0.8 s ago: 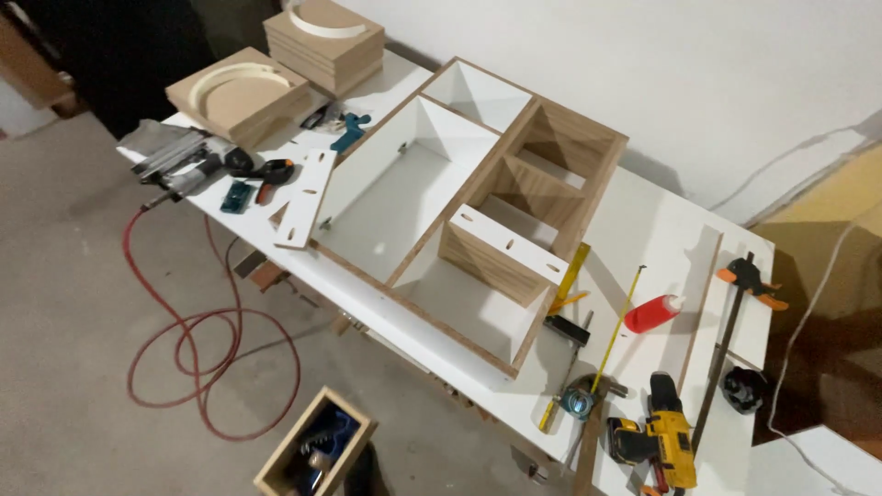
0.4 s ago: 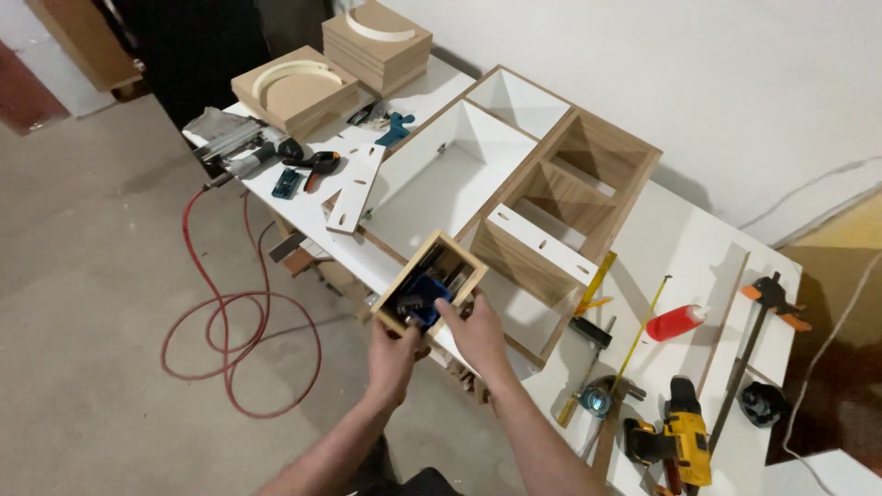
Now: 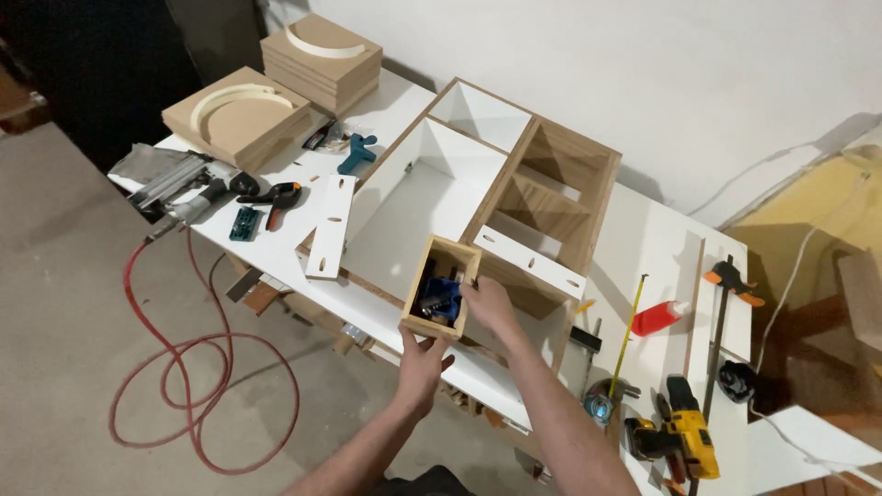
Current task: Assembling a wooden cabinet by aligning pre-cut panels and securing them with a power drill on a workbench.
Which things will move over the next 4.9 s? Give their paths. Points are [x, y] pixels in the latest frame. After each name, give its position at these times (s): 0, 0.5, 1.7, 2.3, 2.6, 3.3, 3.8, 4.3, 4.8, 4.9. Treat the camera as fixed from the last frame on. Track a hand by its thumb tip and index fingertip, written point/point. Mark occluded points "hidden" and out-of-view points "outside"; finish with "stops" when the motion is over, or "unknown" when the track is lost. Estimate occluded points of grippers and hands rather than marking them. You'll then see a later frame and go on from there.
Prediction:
blue plastic pocket-hole jig: [441, 299] [435, 290] [547, 280] [547, 294] [544, 297] [532, 302] [533, 306] [526, 305] [512, 306] [508, 307]
left hand: [448, 326]/[413, 312] [388, 324]/[394, 330] [427, 284]/[425, 291] [430, 286]/[421, 290] [435, 274]/[434, 285] [446, 275]/[448, 267] [435, 281]/[423, 290] [429, 289]/[419, 292] [418, 289]/[417, 290] [420, 286]/[419, 288]
right hand: [462, 285]/[465, 300] [443, 280]/[449, 290] [560, 264]/[559, 270] [558, 275]/[556, 283] [554, 278]/[551, 286] [543, 284]/[540, 289] [546, 284]/[541, 292] [539, 283]/[534, 291] [521, 287]/[518, 292] [517, 288]/[512, 293]

